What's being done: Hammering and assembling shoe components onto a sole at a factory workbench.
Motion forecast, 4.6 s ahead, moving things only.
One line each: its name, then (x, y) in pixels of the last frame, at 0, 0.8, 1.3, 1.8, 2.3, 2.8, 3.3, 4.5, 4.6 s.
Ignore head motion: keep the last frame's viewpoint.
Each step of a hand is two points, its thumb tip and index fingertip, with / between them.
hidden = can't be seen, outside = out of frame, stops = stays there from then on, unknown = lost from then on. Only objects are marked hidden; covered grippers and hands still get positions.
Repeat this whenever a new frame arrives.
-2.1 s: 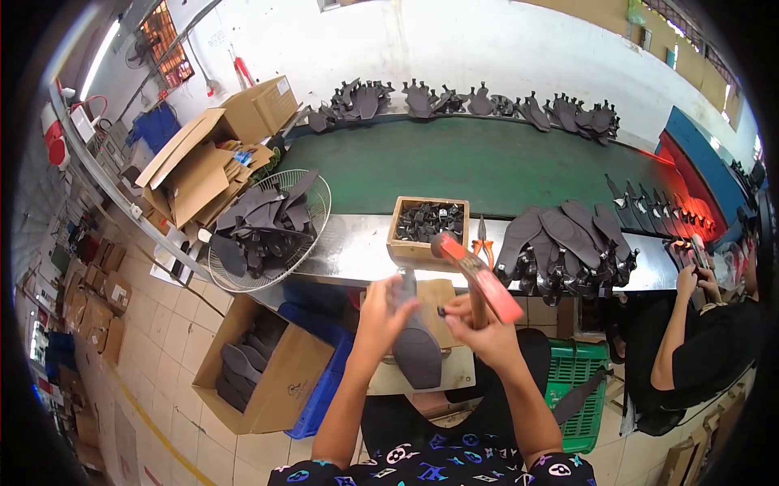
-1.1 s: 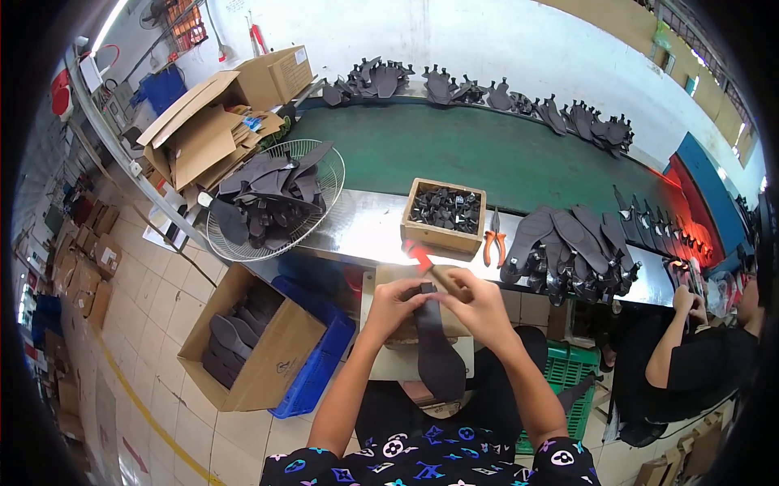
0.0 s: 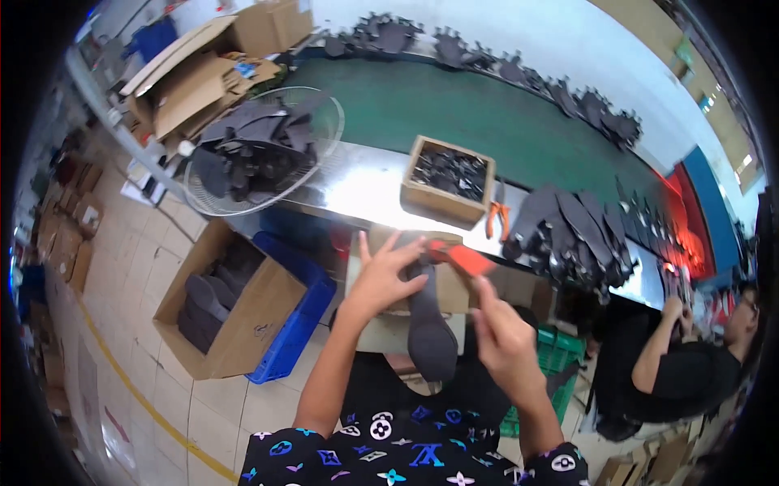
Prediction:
red-headed hammer with wooden handle: (472, 272) (430, 294) (430, 294) (430, 294) (438, 312) (531, 376) (535, 321) (471, 227) (455, 224)
dark heeled shoe sole: (428, 326) (429, 479) (603, 216) hidden hidden hidden hidden hidden hidden
dark heeled shoe sole: hidden hidden (330, 247) (571, 196) (357, 297) (407, 294) (407, 294) (425, 325) (430, 327)
small black heel tip: (441, 304) (476, 425) hidden hidden hidden hidden hidden hidden hidden
small black heel tip: hidden hidden hidden hidden hidden hidden (437, 174) (439, 254) (434, 256)
left hand: (424, 278)/(421, 245) (459, 442)/(468, 452) (246, 216)/(257, 212) (448, 258)/(414, 189) (376, 246)/(362, 224) (428, 171)/(421, 168) (439, 173)/(433, 173) (439, 261)/(435, 247) (436, 268)/(432, 250)
right hand: (475, 313)/(479, 279) (476, 438)/(464, 413) (587, 259)/(612, 240) (550, 211)/(546, 200) (458, 336)/(474, 330) (506, 389)/(498, 393) (512, 329)/(505, 325) (455, 259)/(458, 247) (448, 259)/(449, 247)

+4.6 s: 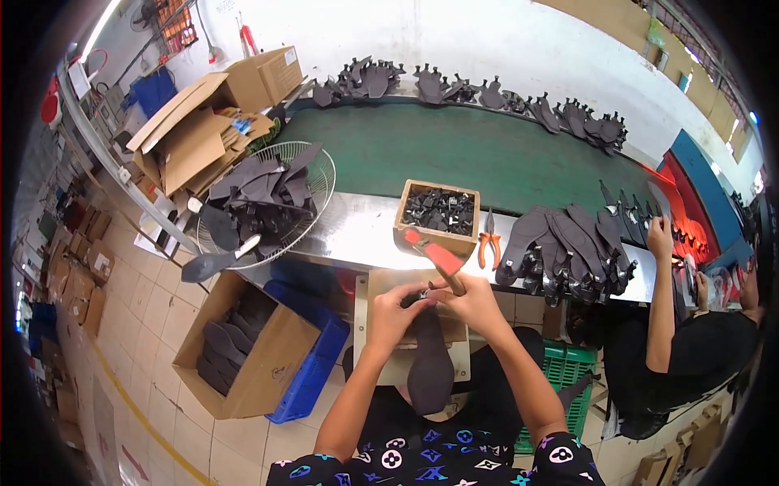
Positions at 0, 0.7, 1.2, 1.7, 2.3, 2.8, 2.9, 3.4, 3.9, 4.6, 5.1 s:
red-headed hammer with wooden handle: (441, 260) (413, 297) (445, 310) (518, 319) (426, 313) (430, 325) stops
dark heeled shoe sole: (430, 357) (433, 361) (431, 360) (429, 357) (453, 440) outside outside (452, 484) (450, 426) (593, 242) hidden
small black heel tip: (425, 292) hidden hidden (422, 295) (454, 387) (482, 444) (488, 453) (474, 434) hidden hidden hidden
left hand: (429, 302)/(424, 286) (426, 306)/(421, 288) (424, 307)/(423, 290) (424, 321)/(396, 268) (454, 404)/(457, 399) (470, 455)/(479, 457) (470, 465)/(476, 467) (462, 454)/(463, 448) (448, 424)/(460, 394) (247, 241)/(214, 217) (344, 214)/(346, 193)
right hand: (437, 293)/(438, 282) (438, 300)/(435, 290) (461, 346)/(463, 308) (482, 348)/(484, 316) (463, 334)/(451, 309) (486, 451)/(470, 433) (489, 457)/(475, 439) (470, 443)/(449, 414) (493, 377)/(485, 360) (606, 221)/(610, 226) (553, 237)/(549, 218)

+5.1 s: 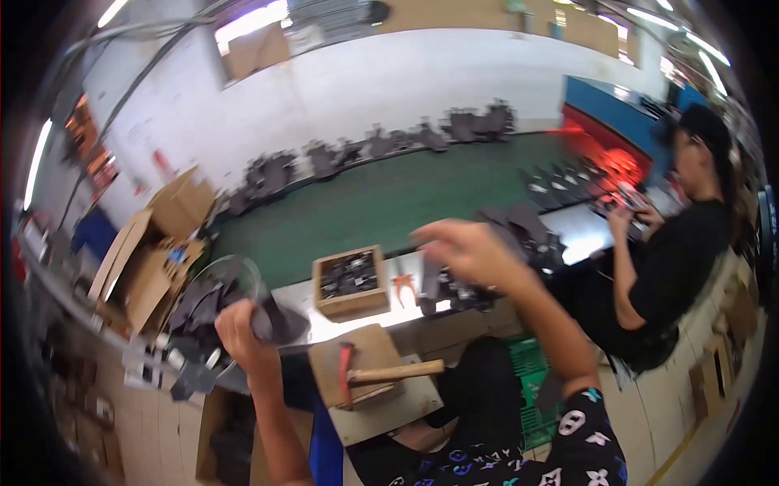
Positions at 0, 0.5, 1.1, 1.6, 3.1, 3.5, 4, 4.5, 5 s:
red-headed hammer with wooden handle: (371, 375) (371, 375) (450, 375) (544, 395) (389, 327) (364, 316) (349, 342) (370, 323) (388, 346)
dark heeled shoe sole: (273, 321) (313, 359) (351, 390) (358, 395) (358, 395) (384, 391) (393, 397) stops
small black heel tip: hidden hidden hidden hidden (377, 373) (357, 343) (360, 345) stops
left hand: (258, 310)/(251, 295) (283, 326)/(250, 295) (335, 342)/(314, 324) (376, 276)/(374, 268) (356, 370)/(347, 357) (361, 349)/(354, 338) (366, 354)/(353, 346) (366, 354)/(362, 343) (367, 359)/(356, 340)
right hand: (439, 259)/(432, 244) (470, 247)/(462, 238) (475, 393)/(470, 373) (512, 413)/(510, 414) (381, 378)/(377, 368) (361, 342)/(358, 334) (368, 351)/(354, 341) (374, 351)/(370, 335) (394, 383)/(376, 350)

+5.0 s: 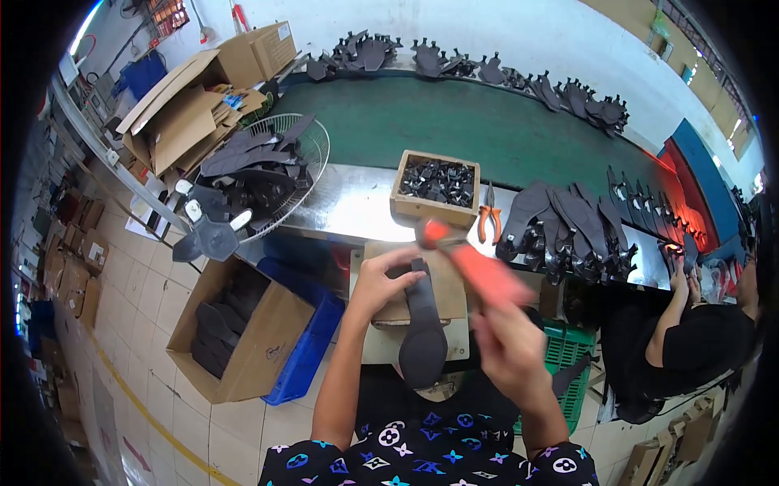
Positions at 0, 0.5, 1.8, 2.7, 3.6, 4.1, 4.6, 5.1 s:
red-headed hammer with wooden handle: (478, 277) (453, 264) (429, 299) (429, 299) (429, 299) (534, 367) (535, 366) (548, 291)
dark heeled shoe sole: (422, 330) (428, 325) (462, 473) (421, 376) hidden hidden hidden hidden
dark heeled shoe sole: hidden hidden hidden hidden (500, 290) (424, 307) (430, 312) (430, 312)
left hand: (420, 277)/(414, 252) (422, 286)/(404, 244) (471, 434)/(485, 434) (421, 376)/(429, 363) (433, 289)/(394, 239) (414, 251)/(393, 212) (446, 193)/(443, 189) (477, 249)/(476, 242)
right hand: (471, 322)/(475, 279) (463, 311)/(456, 271) (473, 422)/(456, 415) (483, 317)/(477, 305) (480, 320)/(456, 256) (518, 383)/(520, 378) (519, 376)/(515, 375) (517, 306)/(513, 292)

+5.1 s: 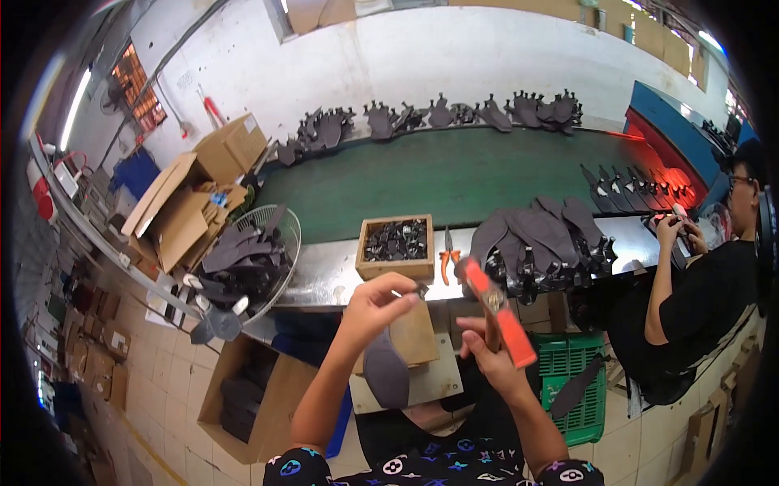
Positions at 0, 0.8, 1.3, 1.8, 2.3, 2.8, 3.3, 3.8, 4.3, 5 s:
red-headed hammer with wooden handle: (494, 316) (405, 277) (388, 303) (401, 294) (445, 317) (414, 324) (399, 351) stops
dark heeled shoe sole: (383, 362) (387, 356) (417, 372) (421, 372) (421, 374) (423, 380) (438, 461) outside (539, 234) hidden
dark heeled shoe sole: hidden hidden hidden hidden hidden hidden hidden hidden (289, 292) (301, 350)
small black heel tip: (421, 289) (393, 311) (394, 316) (394, 320) (392, 322) (402, 357) (417, 407) (437, 426) hidden hidden
left hand: (413, 297)/(414, 291) (387, 303)/(377, 291) (396, 326)/(386, 315) (396, 327)/(392, 315) (402, 339)/(371, 300) (400, 343)/(387, 313) (418, 423)/(430, 426) (435, 443)/(455, 450) (231, 313)/(228, 306) (351, 337)/(324, 305)
right hand: (464, 337)/(461, 325) (398, 316)/(399, 314) (395, 319)/(391, 310) (409, 326)/(409, 309) (433, 357)/(420, 326) (434, 347)/(424, 318) (421, 360)/(400, 345) (445, 413)/(416, 428) (532, 279)/(548, 262) (397, 378)/(356, 303)

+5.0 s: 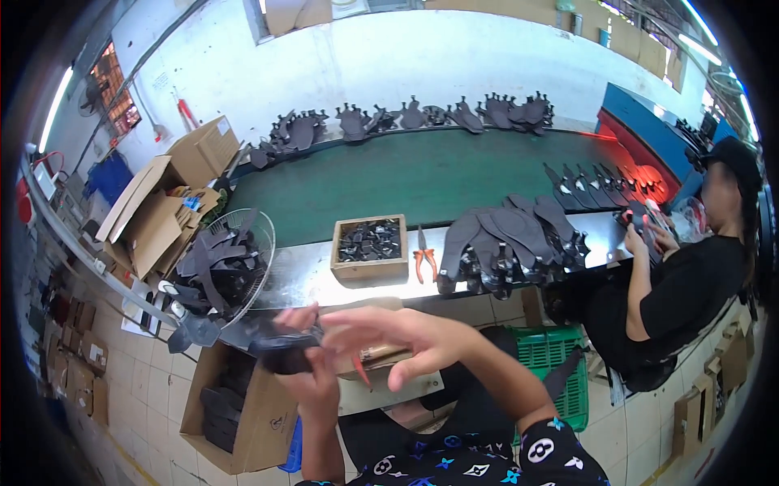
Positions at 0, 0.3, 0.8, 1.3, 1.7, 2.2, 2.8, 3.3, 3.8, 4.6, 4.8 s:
red-headed hammer with wooden handle: (375, 357) (416, 352) (511, 392) (484, 356) (476, 334) (435, 274) (386, 280) (363, 316) (376, 322) (392, 316) (388, 292)
dark heeled shoe sole: (286, 346) (341, 375) (372, 359) (372, 359) (372, 359) (372, 359) (380, 372) (384, 374) (385, 374) (389, 372) (387, 387)
small black heel tip: hidden hidden hidden hidden hidden (398, 299) (372, 308) hidden hidden (377, 323) (383, 341)
left hand: (333, 333)/(306, 303) (326, 326)/(306, 304) (385, 259)/(384, 251) (389, 257)/(386, 252) (391, 252)/(387, 250) (394, 298)/(398, 300) (372, 317)/(366, 308) (373, 325)/(365, 308) (372, 326)/(370, 316) (378, 345)/(365, 317) (384, 352)/(381, 338)
right hand: (380, 371)/(336, 300) (447, 364)/(441, 338) (498, 404)/(496, 404) (471, 367)/(470, 365) (458, 347)/(454, 345) (404, 304)/(408, 291) (378, 310)/(379, 303) (379, 322)/(377, 313) (396, 345)/(390, 314) (405, 347)/(395, 315) (405, 327)/(396, 292)

